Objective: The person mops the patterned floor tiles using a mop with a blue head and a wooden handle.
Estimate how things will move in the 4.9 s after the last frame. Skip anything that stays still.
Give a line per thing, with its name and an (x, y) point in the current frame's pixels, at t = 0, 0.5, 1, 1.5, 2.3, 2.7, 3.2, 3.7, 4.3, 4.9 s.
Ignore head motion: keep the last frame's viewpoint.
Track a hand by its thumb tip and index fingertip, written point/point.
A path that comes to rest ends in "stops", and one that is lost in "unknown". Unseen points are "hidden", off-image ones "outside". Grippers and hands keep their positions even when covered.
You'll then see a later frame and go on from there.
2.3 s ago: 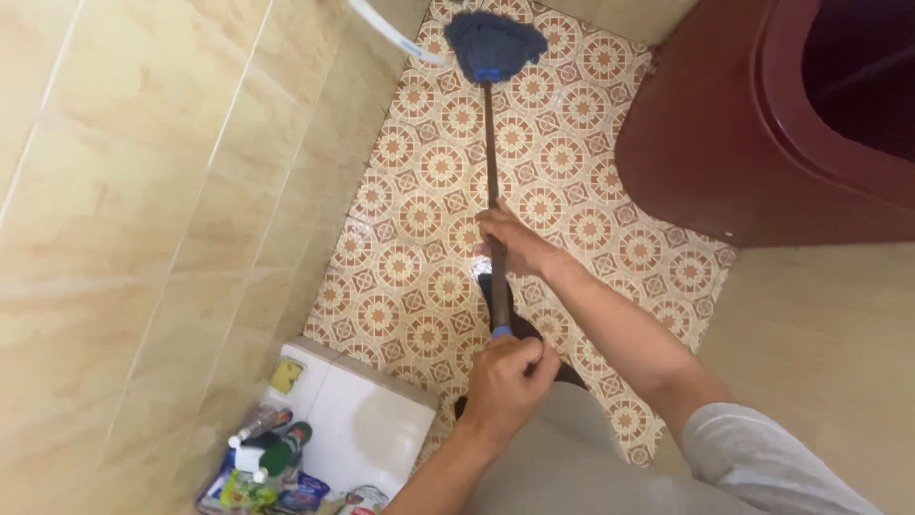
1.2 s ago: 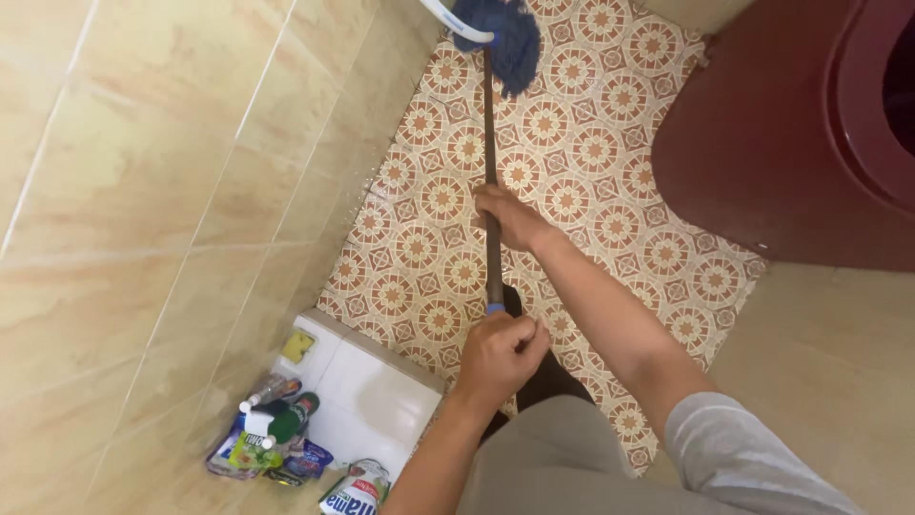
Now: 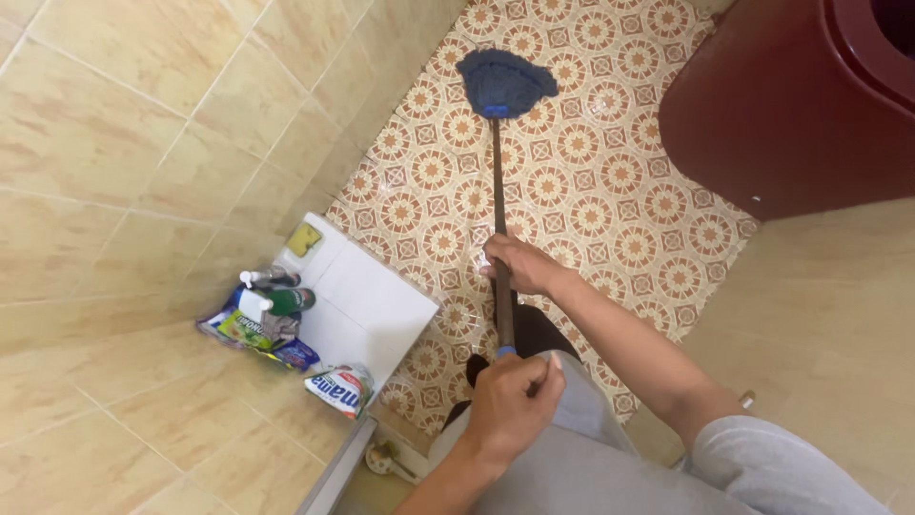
mop with blue head and wooden handle: (499, 186) (501, 124) outside (521, 26) (496, 204) (495, 91) (512, 5) (498, 105) (463, 226) (474, 83)
left hand: (559, 362)/(542, 389) (578, 288)/(556, 313) (554, 126)/(533, 154) (563, 178)/(552, 203) (597, 441)/(572, 456) (547, 256)/(526, 280) (566, 134)/(544, 162) (545, 271)/(526, 299) (537, 432)/(516, 463) (540, 234)/(523, 265)
right hand: (484, 273)/(498, 266) (489, 212)/(499, 206) (486, 83)/(495, 88) (501, 132)/(507, 129) (491, 278)/(508, 281) (482, 173)/(486, 175) (502, 101)/(508, 94) (484, 203)/(496, 202) (460, 303)/(468, 301) (469, 168)/(477, 169)

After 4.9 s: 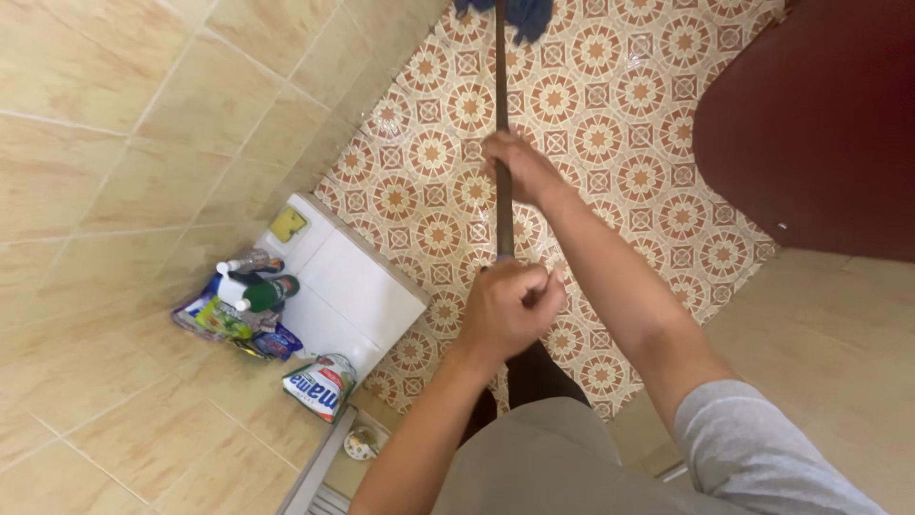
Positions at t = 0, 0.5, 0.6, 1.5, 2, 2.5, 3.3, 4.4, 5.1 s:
mop with blue head and wooden handle: (502, 83) (506, 155) (497, 218) (470, 260) (476, 154) (471, 257) (425, 311) (434, 477) (363, 349)
left hand: (556, 278)/(534, 310) (545, 369)/(527, 396) (531, 446)/(508, 476) (538, 491)/outside (537, 351)/(510, 385) (533, 491)/outside outside outside outside
right hand: (483, 169)/(492, 172) (493, 235)/(499, 237) (481, 289)/(486, 280) (469, 312)/(474, 309) (475, 215)/(478, 217) (465, 315)/(479, 315) (441, 358)/(457, 353) outside/(468, 510) (390, 397)/(402, 389)

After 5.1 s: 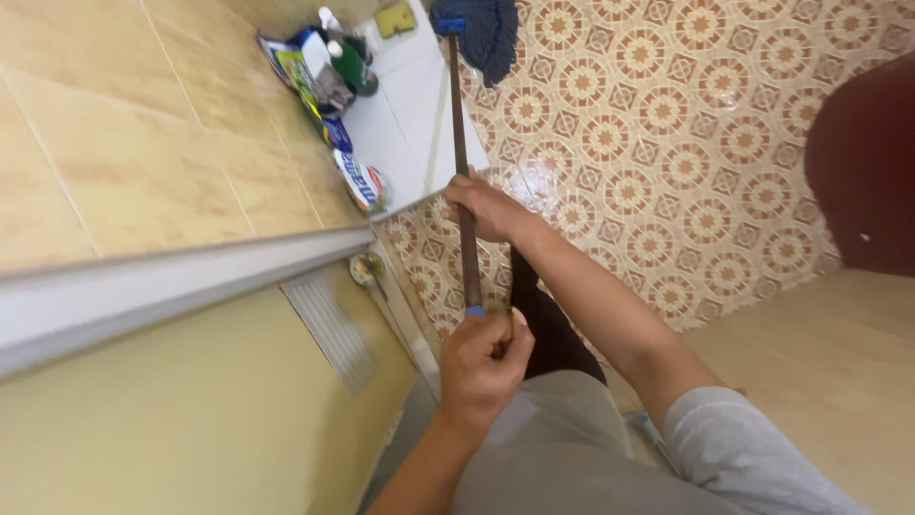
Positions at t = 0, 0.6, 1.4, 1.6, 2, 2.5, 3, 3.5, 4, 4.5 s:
mop with blue head and wooden handle: (459, 120) (505, 208) (517, 94) (523, 84) (544, 162) (563, 185) (560, 41) (563, 90) (559, 198) (571, 31)
left hand: (524, 315)/(505, 350) (552, 454)/(525, 490) (574, 300)/(547, 329) (585, 291)/(558, 323) (622, 416)/(588, 443) (615, 415)/(586, 438) (626, 255)/(601, 280) (633, 320)/(606, 349) (606, 471)/(570, 502) (607, 241)/(577, 264)
right hand: (445, 214)/(458, 211) (475, 299)/(491, 301) (489, 193)/(497, 188) (492, 175)/(507, 175) (513, 247)/(523, 245) (525, 266)/(540, 271) (527, 155)/(539, 152) (531, 202)/(549, 202) (517, 292)/(533, 296) (533, 138)/(542, 137)

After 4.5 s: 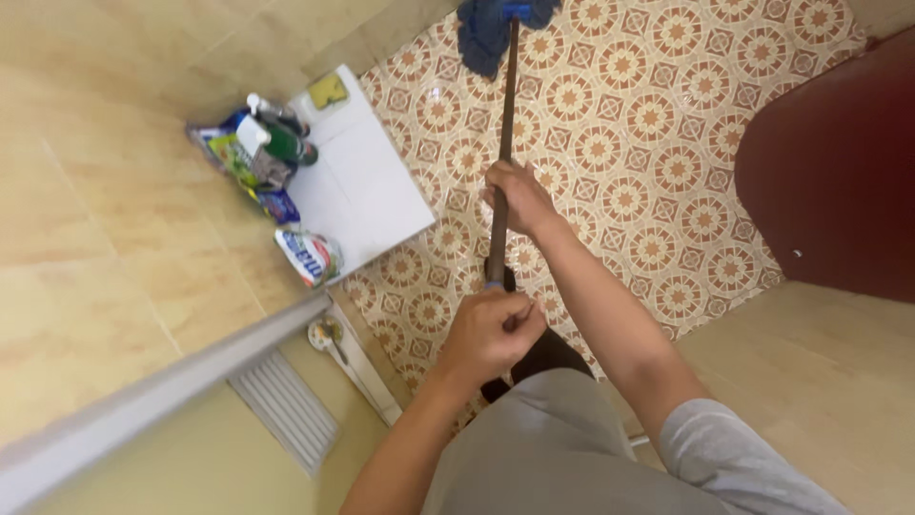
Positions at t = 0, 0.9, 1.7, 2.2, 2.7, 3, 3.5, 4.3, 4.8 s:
mop with blue head and wooden handle: (509, 106) (522, 226) (565, 54) (581, 30) (565, 182) (561, 174) (601, 3) (613, 20) (606, 109)
left hand: (542, 307)/(515, 329) (564, 512)/outside (578, 267)/(554, 283) (596, 250)/(566, 265) (551, 423)/(519, 434) (544, 395)/(504, 409) (599, 202)/(569, 218) (615, 219)/(577, 233) (569, 302)/(534, 302)
right hand: (488, 194)/(496, 193) (488, 304)/(509, 310) (522, 160)/(533, 159) (528, 145)/(541, 148) (507, 259)/(523, 264) (499, 245)/(513, 247) (535, 121)/(546, 122) (543, 134)/(559, 137) (526, 190)/(544, 194)

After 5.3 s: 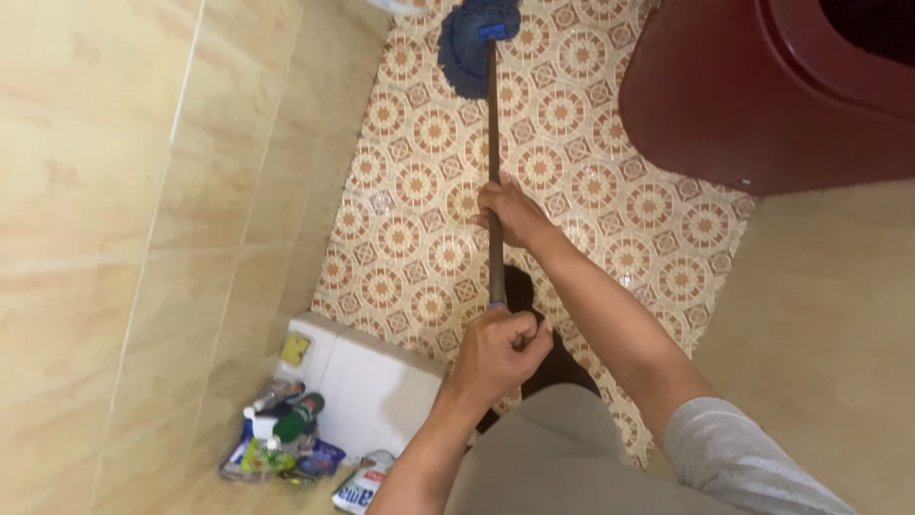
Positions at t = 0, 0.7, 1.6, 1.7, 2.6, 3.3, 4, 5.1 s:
mop with blue head and wooden handle: (493, 126) (511, 151) (553, 235) (563, 200) (586, 164) (565, 286) (610, 107) (560, 308)
left hand: (548, 325)/(521, 347) (552, 384)/(516, 404) (558, 433)/(522, 447) (566, 396)/(527, 412) (594, 372)/(558, 386) (551, 500)/(512, 509) (614, 300)/(576, 313) outside
right hand: (477, 220)/(492, 215) (473, 251)/(494, 250) (517, 290)/(524, 290) (524, 265)/(530, 267) (539, 234)/(542, 236) (530, 329)/(524, 325) (563, 194)/(564, 190) (513, 347)/(536, 350)

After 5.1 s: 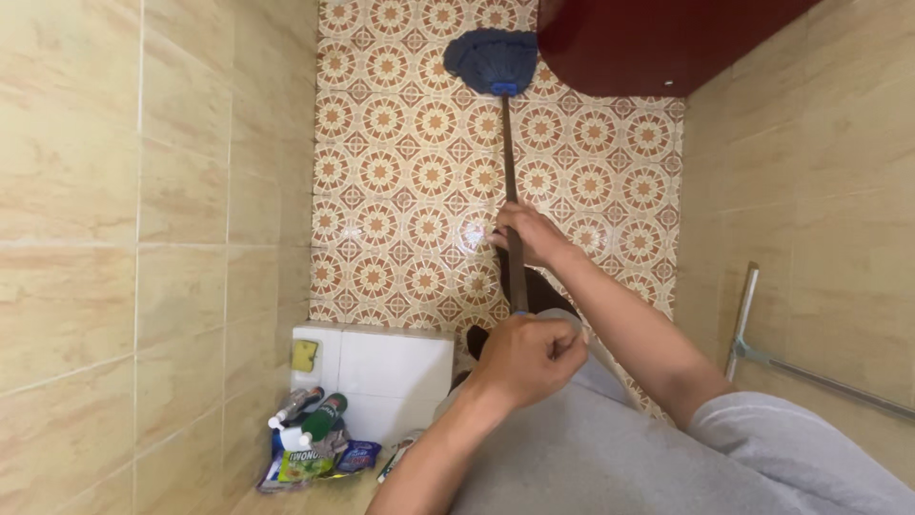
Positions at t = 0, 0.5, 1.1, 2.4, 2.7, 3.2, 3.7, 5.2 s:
mop with blue head and wooden handle: (509, 163) (502, 69) outside (501, 110) (497, 26) (499, 45) (510, 167) (467, 135)
left hand: (580, 338)/(553, 358) (549, 216)/(526, 236) (561, 131)/(538, 154) (548, 269)/(519, 293) (555, 174)/(534, 194) (558, 197)/(537, 219) (573, 354)/(540, 373) (534, 305)/(512, 334)
right hand: (490, 241)/(511, 238) (483, 164)/(497, 163) (490, 104)/(504, 98) (487, 206)/(495, 205) (490, 136)/(499, 132) (494, 151)/(501, 151) (500, 250)/(507, 250) (480, 232)/(479, 228)

